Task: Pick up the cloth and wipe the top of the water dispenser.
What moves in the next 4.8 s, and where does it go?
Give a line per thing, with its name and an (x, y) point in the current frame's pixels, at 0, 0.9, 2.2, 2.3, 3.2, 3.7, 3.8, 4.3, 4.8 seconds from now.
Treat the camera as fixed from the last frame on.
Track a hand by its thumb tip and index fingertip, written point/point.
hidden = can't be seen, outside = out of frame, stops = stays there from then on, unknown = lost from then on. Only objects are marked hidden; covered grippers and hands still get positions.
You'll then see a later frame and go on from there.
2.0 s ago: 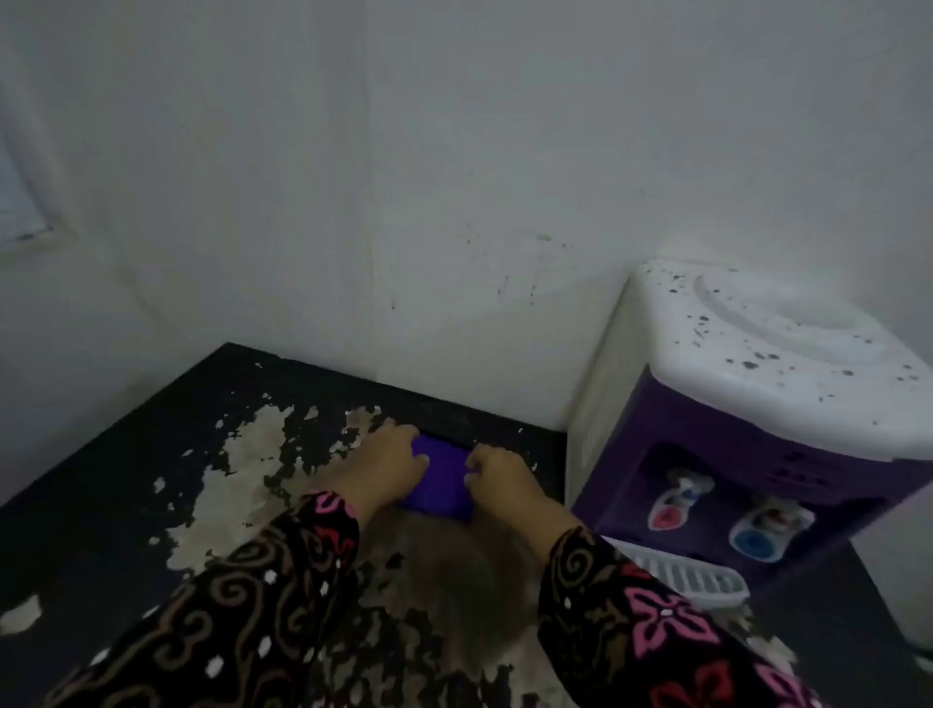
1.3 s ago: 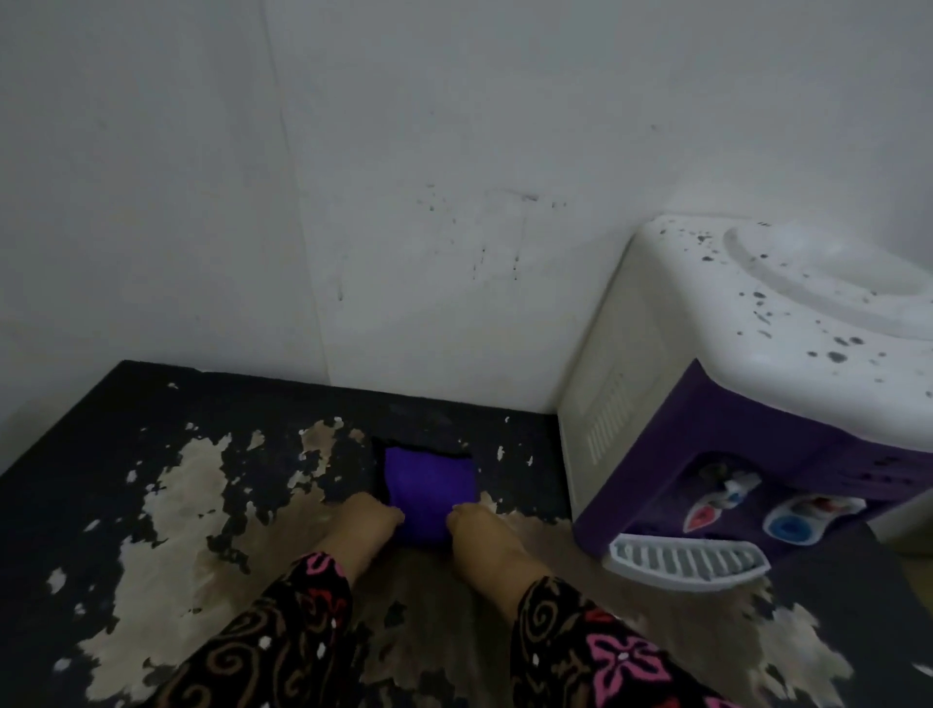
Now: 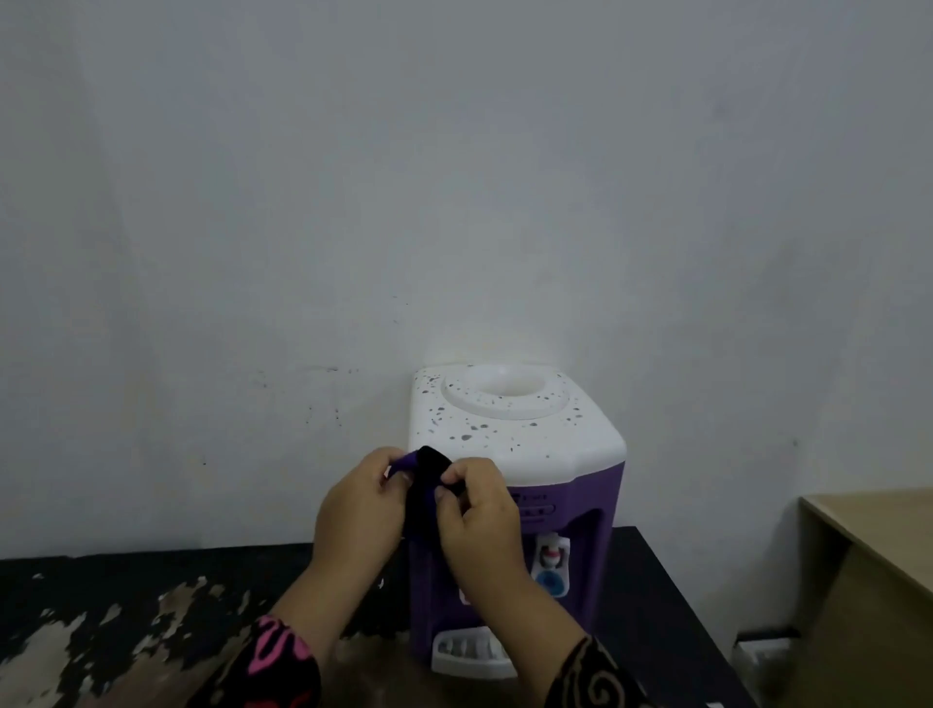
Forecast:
purple cloth with black edge: (423, 482) (433, 418) (437, 423) (437, 421) (437, 374) (442, 423) (440, 422) (430, 428) (452, 433)
left hand: (401, 461)/(420, 462) (459, 411)/(464, 387) (465, 437)/(476, 410) (462, 447)/(479, 417) (454, 359)/(447, 381) (449, 423)/(454, 397) (431, 403)/(437, 386) (406, 393)/(409, 386) (393, 444)/(399, 422)
right hand: (448, 489)/(442, 480) (483, 483)/(477, 460) (482, 477)/(485, 473) (480, 468)/(485, 471) (486, 500)/(479, 478) (480, 488)/(478, 477) (485, 492)/(482, 481) (423, 434)/(414, 401) (436, 460)/(438, 423)

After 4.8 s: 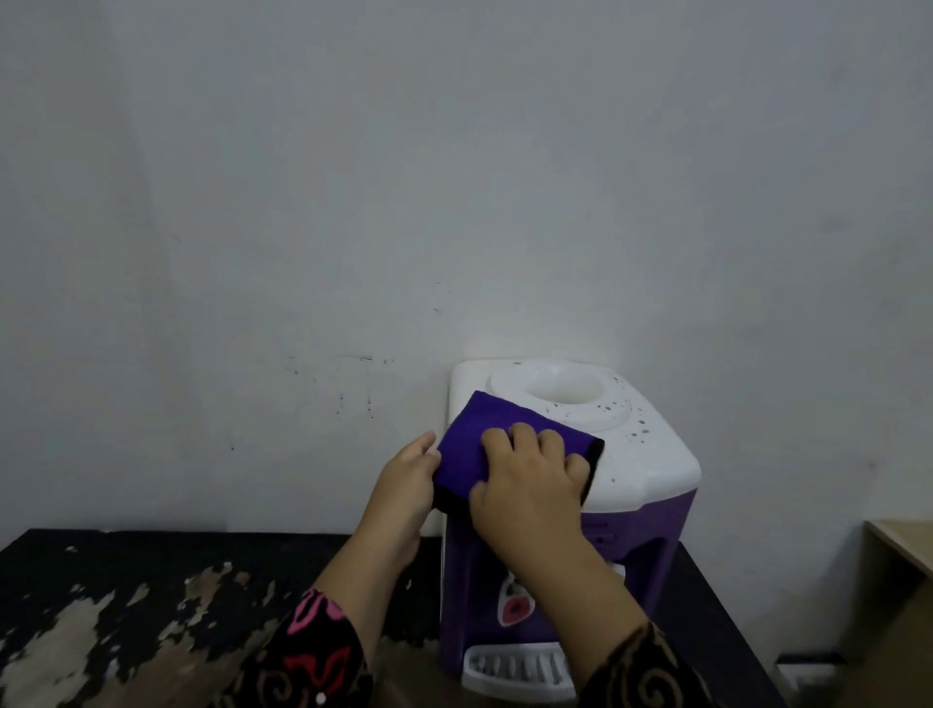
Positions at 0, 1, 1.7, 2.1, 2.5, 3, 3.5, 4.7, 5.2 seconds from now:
purple cloth with black edge: (503, 445) (476, 427) (549, 450) (554, 449) (548, 418) (540, 424) (556, 456) (643, 462) (532, 460)
left hand: (435, 452)/(441, 426) (410, 438)/(451, 444) (466, 440)/(464, 412) (483, 430)/(478, 403) (484, 428)/(477, 402) (480, 430)/(478, 399) (486, 434)/(476, 402) (502, 399)/(505, 377) (438, 427)/(450, 402)
right hand: (484, 475)/(487, 432) (447, 434)/(453, 424) (515, 461)/(518, 432) (524, 460)/(519, 436) (518, 407)/(527, 397) (509, 411)/(517, 400) (513, 454)/(525, 421) (625, 460)/(619, 440) (499, 463)/(497, 440)

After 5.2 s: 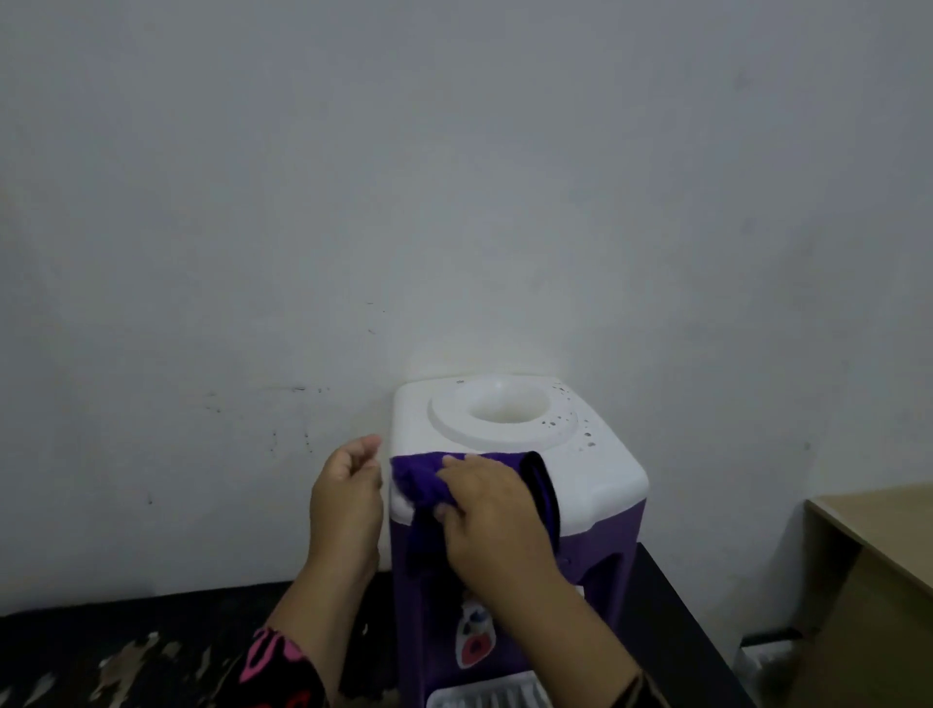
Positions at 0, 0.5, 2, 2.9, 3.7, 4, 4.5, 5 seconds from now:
purple cloth with black edge: (474, 489) (436, 462) (502, 503) (516, 502) (580, 464) (568, 444) (558, 419) (571, 446)
left hand: (372, 463)/(383, 434) (381, 490)/(392, 472) (401, 488)/(398, 457) (432, 458)/(433, 424) (455, 443)/(444, 411) (457, 444)/(446, 412) (457, 442)/(443, 402) (454, 438)/(440, 400)
right hand: (439, 497)/(436, 470) (399, 446)/(398, 444) (487, 512)/(467, 478) (490, 511)/(474, 469) (543, 425)/(556, 410) (552, 397)/(542, 398) (560, 380)/(554, 387) (554, 413)/(550, 412)

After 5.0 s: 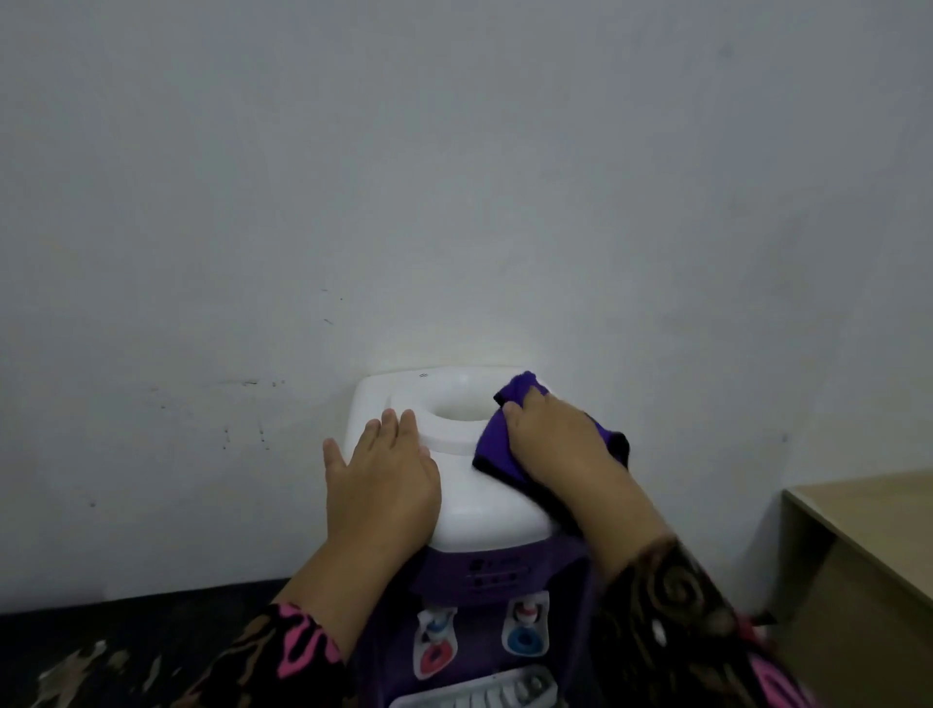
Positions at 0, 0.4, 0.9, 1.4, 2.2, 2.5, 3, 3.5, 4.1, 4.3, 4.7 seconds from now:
purple cloth with black edge: (539, 445) (529, 425) (532, 441) (524, 459) (495, 475) (411, 474) (406, 496) (408, 483) (528, 443) (511, 420) (476, 481)
left hand: (410, 439)/(399, 396) (412, 440)/(401, 396) (410, 438)/(399, 396) (404, 439)/(402, 403) (360, 468)/(360, 434) (316, 459)/(344, 446) (314, 444)/(328, 411) (414, 480)/(427, 438) (431, 472)/(422, 437) (432, 478)/(421, 451) (389, 436)/(404, 403)
right hand: (522, 410)/(519, 408) (520, 384)/(518, 397) (493, 410)/(494, 411) (477, 421)/(485, 409) (440, 442)/(466, 405) (323, 477)/(333, 461) (339, 476)/(329, 475) (443, 472)/(430, 448) (504, 399)/(508, 399) (503, 387)/(499, 384) (404, 471)/(420, 426)

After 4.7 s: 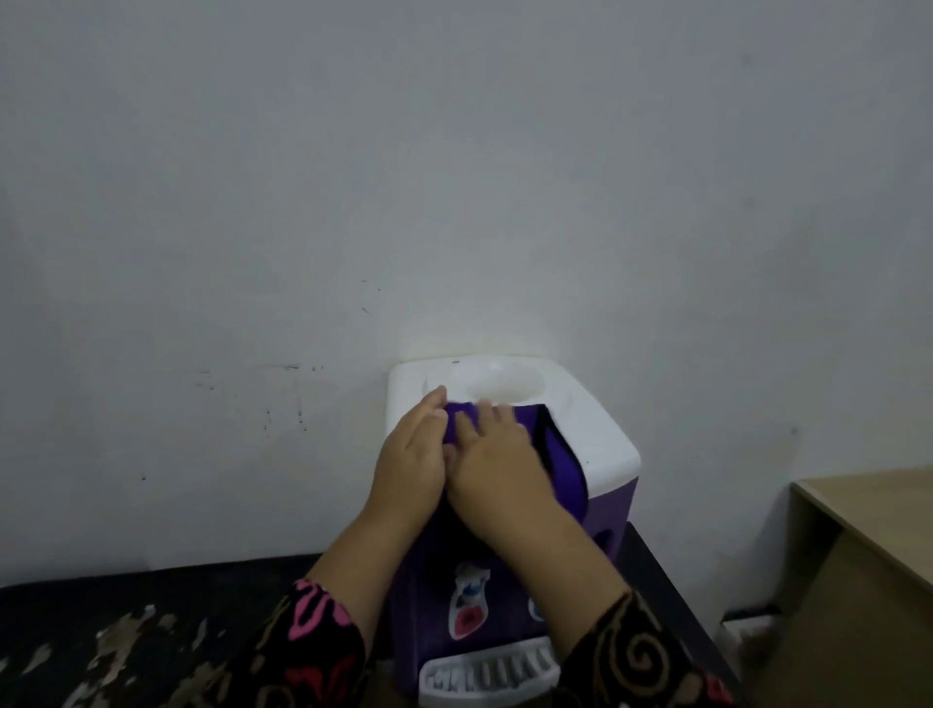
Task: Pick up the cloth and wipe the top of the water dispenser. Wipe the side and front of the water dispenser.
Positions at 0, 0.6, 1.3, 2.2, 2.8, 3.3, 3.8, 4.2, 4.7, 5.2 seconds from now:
purple cloth with black edge: (510, 455) (444, 450) (428, 462) (555, 452) (481, 461) (427, 476) (441, 463) (410, 470) (411, 541) (415, 582)
left hand: (435, 412)/(445, 383) (505, 475)/(490, 415) (493, 486)/(480, 425) (442, 459)/(442, 416) (407, 470)/(419, 428) (438, 495)/(425, 440) (469, 479)/(461, 430) (441, 477)/(393, 425) (415, 521)/(382, 476) (426, 576)/(385, 529)
right hand: (446, 444)/(457, 405) (520, 428)/(496, 402) (517, 426)/(497, 411) (547, 441)/(555, 413) (453, 456)/(457, 420) (462, 484)/(456, 441) (493, 469)/(487, 436) (448, 479)/(422, 449) (449, 496)/(427, 474) (445, 493)/(429, 471)

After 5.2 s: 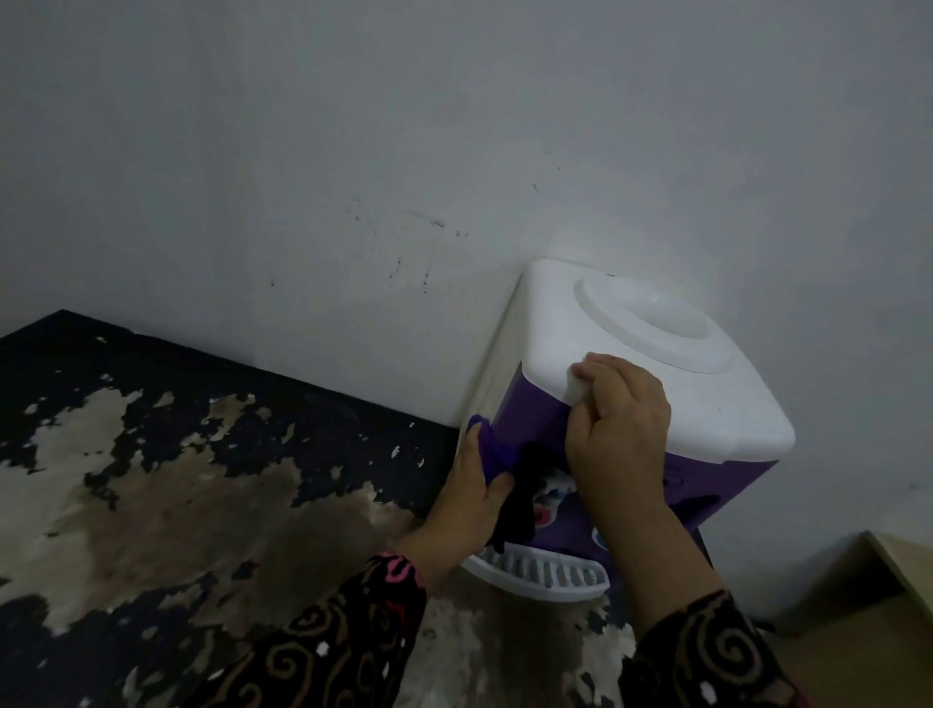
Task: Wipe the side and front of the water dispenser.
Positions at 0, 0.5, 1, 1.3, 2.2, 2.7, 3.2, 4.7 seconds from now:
purple cloth with black edge: (503, 467) (502, 471) (490, 468) (496, 446) (476, 516) (475, 508) (509, 445) (689, 426)
left hand: (516, 467)/(486, 411) (515, 464)/(487, 409) (510, 464)/(493, 416) (509, 455)/(488, 391) (481, 514)/(469, 464) (483, 513)/(462, 462) (526, 435)/(518, 419) (583, 427)/(591, 375)
right hand: (590, 398)/(579, 371) (588, 404)/(576, 373) (518, 454)/(515, 434) (517, 453)/(512, 430) (524, 461)/(518, 443) (521, 466)/(515, 442) (534, 487)/(530, 471) (656, 420)/(666, 385)

